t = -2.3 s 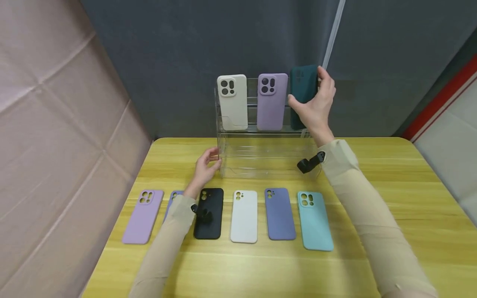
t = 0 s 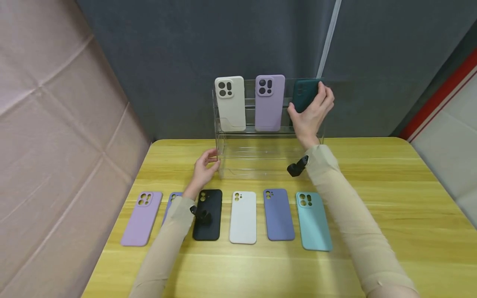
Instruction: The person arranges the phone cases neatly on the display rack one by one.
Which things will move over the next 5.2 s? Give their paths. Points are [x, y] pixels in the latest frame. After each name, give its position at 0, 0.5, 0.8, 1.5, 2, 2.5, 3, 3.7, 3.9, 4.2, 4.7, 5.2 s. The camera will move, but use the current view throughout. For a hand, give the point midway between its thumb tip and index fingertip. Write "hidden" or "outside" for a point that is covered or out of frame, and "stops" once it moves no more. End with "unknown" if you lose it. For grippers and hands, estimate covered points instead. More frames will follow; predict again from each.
right hand: [307, 89] [307, 90] [311, 91] [319, 117] [320, 138] [322, 157] [321, 178] [312, 194] [310, 195] stops

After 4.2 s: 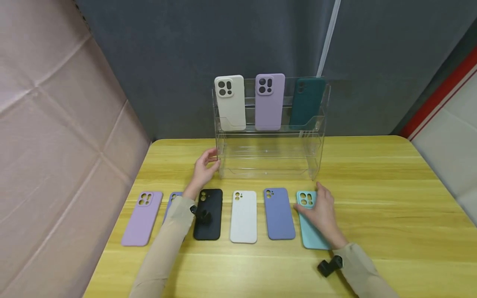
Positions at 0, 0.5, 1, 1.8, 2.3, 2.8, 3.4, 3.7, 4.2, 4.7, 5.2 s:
turquoise phone case: [314, 220] [314, 220] [316, 219] [317, 208] [314, 200] [307, 196] [293, 182] [286, 171] [271, 147] [254, 127] [242, 119]
right hand: [310, 195] [309, 196] [311, 197] [314, 186] [310, 178] [304, 174] [290, 160] [285, 149] [271, 125] [253, 104] [241, 97]

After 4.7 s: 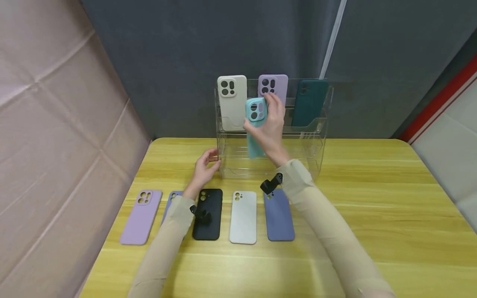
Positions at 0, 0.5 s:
turquoise phone case: [257, 128] [245, 120]
right hand: [256, 105] [244, 97]

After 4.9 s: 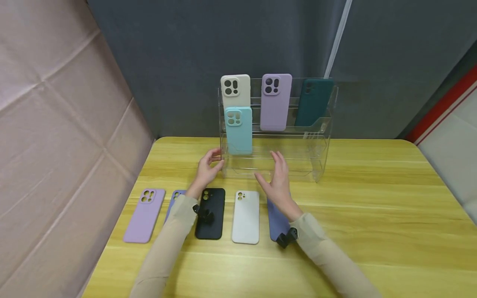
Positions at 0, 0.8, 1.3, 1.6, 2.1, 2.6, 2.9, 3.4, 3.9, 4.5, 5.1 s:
blue phone case: [281, 215] [281, 215] [281, 215] [281, 215] [285, 216] [285, 204] [286, 194] [283, 176] [282, 155] [275, 133] [273, 123]
right hand: [264, 163] [274, 186] [275, 191] [274, 194] [275, 196] [278, 184] [279, 174] [278, 155] [278, 133] [271, 113] [270, 105]

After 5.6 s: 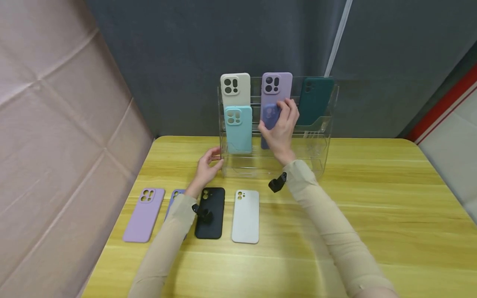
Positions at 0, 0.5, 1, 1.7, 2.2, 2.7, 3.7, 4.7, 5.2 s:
left hand: [222, 154] [222, 154] [222, 154] [222, 154] [222, 155] [222, 154] [191, 167] [151, 194] [149, 196]
right hand: [270, 110] [271, 114] [270, 115] [278, 120] [305, 128] [329, 141] [328, 151] stops

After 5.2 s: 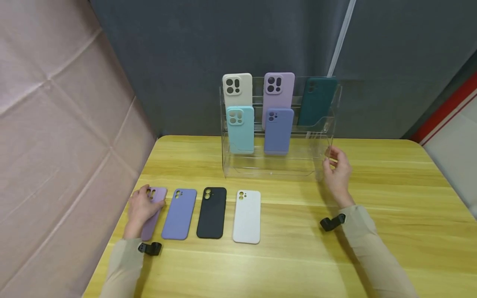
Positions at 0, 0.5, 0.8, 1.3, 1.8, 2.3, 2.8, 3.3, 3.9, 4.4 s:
lilac phone case: [148, 213] [153, 207] [159, 196] [174, 186] [193, 177] [210, 173] [235, 166] [273, 155] [307, 128] [318, 120]
left hand: [152, 195] [153, 188] [159, 178] [173, 167] [195, 158] [211, 153] [239, 147] [277, 136] [310, 105] [321, 98]

